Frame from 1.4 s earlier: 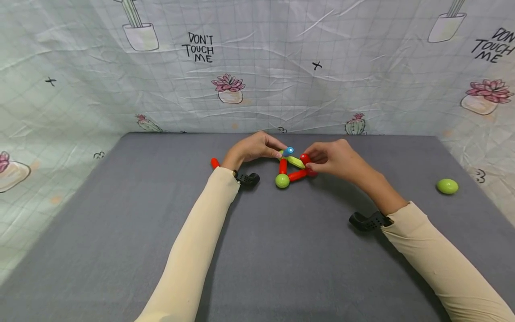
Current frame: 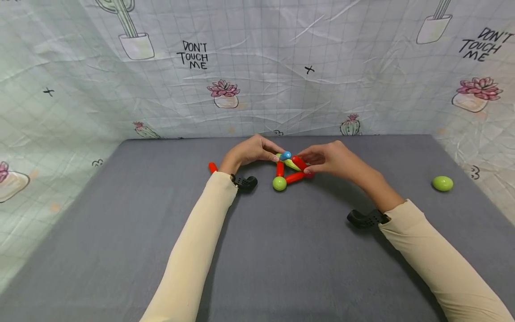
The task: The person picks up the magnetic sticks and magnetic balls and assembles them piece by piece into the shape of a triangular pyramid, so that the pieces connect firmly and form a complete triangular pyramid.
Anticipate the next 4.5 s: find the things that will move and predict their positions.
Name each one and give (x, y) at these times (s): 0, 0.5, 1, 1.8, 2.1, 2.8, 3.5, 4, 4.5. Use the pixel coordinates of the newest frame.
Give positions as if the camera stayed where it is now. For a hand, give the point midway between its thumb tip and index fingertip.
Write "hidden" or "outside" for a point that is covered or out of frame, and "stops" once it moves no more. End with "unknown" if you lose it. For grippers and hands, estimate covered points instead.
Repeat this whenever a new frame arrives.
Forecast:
left hand: (281, 156) (281, 156) (281, 156) (281, 156) (282, 156) (261, 148) (201, 159) (212, 164) (215, 172)

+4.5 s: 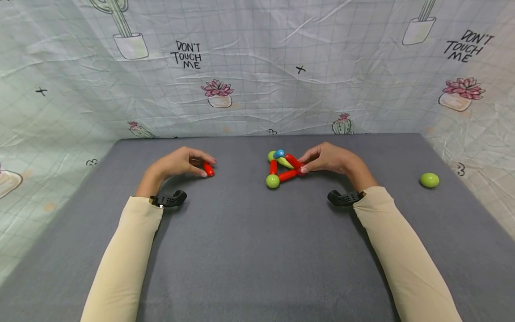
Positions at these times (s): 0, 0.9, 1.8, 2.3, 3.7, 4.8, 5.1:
red magnetic stick: (208, 169) (209, 170) (222, 161) (234, 160) (256, 151) (272, 163) (272, 163)
left hand: (209, 170) (211, 173) (223, 163) (235, 164) (258, 150) (271, 160) (273, 160)

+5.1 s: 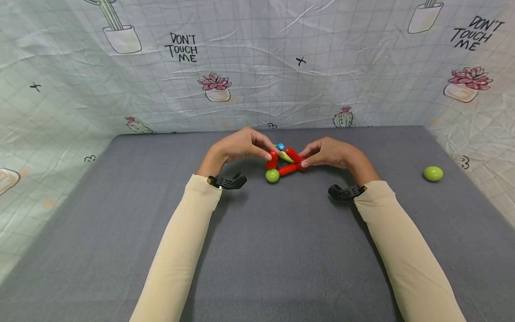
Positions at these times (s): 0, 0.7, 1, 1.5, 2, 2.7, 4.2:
red magnetic stick: (272, 159) (276, 161) (278, 162) (278, 160) (279, 161) (278, 161) (286, 161)
right hand: (299, 162) (299, 162) (298, 163) (298, 162) (299, 162) (299, 163) (396, 155)

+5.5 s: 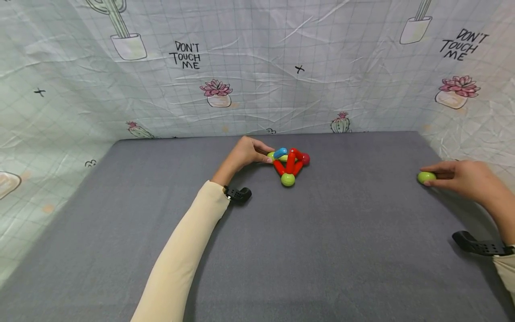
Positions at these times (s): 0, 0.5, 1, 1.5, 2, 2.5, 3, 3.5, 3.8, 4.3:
green magnetic ball: (426, 177) (410, 174) (363, 159) (332, 152) (305, 144) (296, 142) (289, 146) stops
right hand: (425, 177) (410, 174) (362, 160) (330, 153) (304, 144) (293, 141) (288, 145) (287, 146) stops

